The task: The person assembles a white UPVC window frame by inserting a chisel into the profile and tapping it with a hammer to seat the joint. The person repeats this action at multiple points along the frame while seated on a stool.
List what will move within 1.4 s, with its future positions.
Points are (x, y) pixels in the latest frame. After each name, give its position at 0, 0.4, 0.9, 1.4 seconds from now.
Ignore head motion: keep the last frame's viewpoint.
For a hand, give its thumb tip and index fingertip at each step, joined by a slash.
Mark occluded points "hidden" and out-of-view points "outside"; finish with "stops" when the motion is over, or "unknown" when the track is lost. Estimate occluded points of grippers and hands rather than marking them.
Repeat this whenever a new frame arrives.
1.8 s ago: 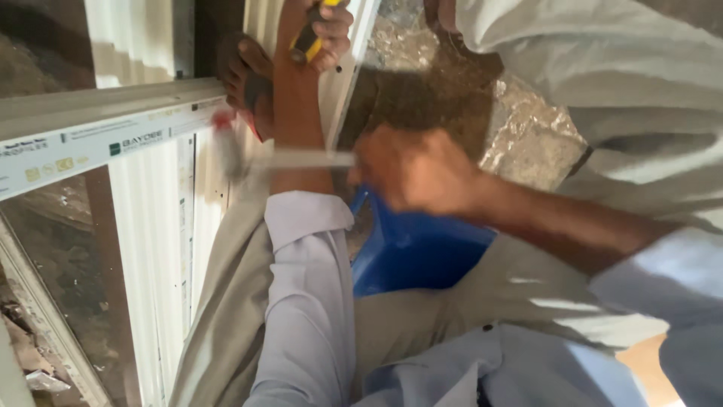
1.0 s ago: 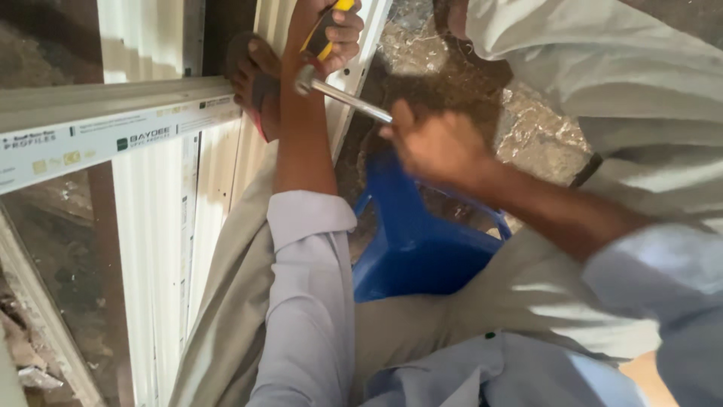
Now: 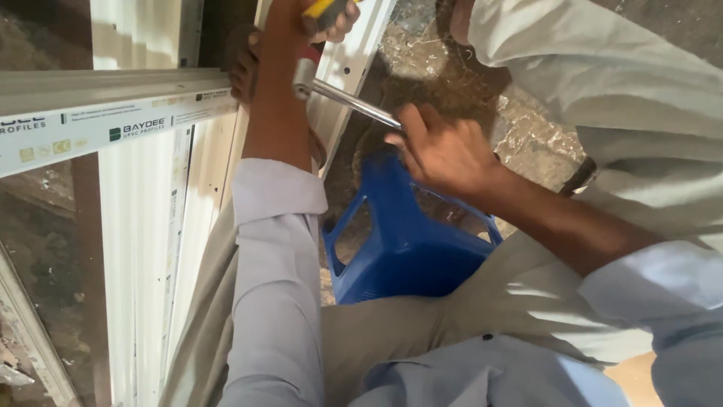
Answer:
steel hammer with red face and black grip: (371, 111) (361, 101) (362, 115) (342, 122)
chisel with yellow and black handle: (350, 28) (362, 38) (347, 39) (342, 39)
right hand: (388, 138)/(407, 121) (381, 135)/(404, 113) (394, 153)/(402, 119) (383, 167)/(388, 130)

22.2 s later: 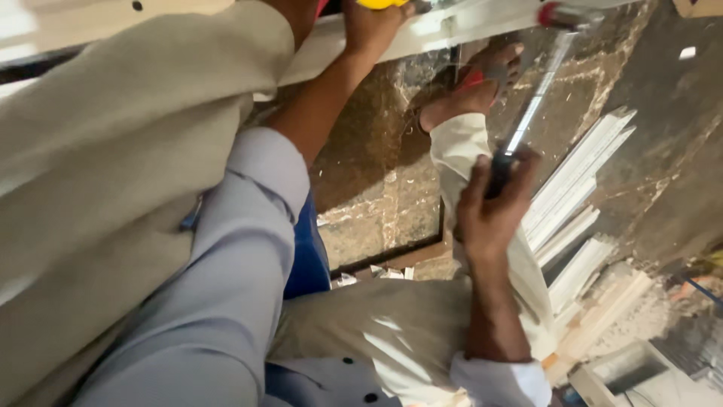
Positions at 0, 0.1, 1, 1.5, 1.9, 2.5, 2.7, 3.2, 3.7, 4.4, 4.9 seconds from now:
steel hammer with red face and black grip: (526, 119) (534, 115) (537, 120) (538, 120) (545, 121) (544, 116) (545, 118) (557, 127) (541, 121) stops
chisel with yellow and black handle: hidden outside (421, 20) (390, 44) (397, 37) (417, 57) (406, 55) (403, 45) (414, 48) (408, 43) (414, 40)
right hand: (484, 157)/(499, 146) (495, 158)/(512, 149) (505, 154)/(523, 146) (505, 156)/(525, 145) (512, 155)/(530, 144) (511, 152)/(530, 144) (511, 154)/(531, 145) (521, 158)/(540, 149) (512, 153)/(528, 144) (509, 155)/(526, 148) (510, 155)/(523, 148)

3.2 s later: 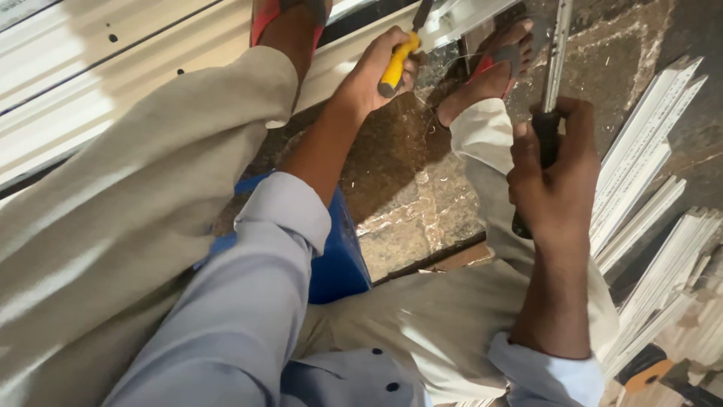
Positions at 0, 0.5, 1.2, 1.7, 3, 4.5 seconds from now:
steel hammer with red face and black grip: (552, 90) (537, 88) (535, 90) (534, 90) (532, 91) (435, 124)
chisel with yellow and black handle: (404, 50) (416, 50) (409, 47) (414, 43) (412, 41) (423, 11)
left hand: (406, 36)/(415, 44) (420, 29)/(432, 41) (413, 33)/(424, 40) (419, 25)/(432, 32) (415, 22)/(424, 32) outside
right hand: (522, 129)/(541, 116) (512, 126)/(530, 114) (510, 129)/(528, 119) (510, 128)/(526, 119) (506, 128)/(523, 120) (429, 155)/(456, 138)

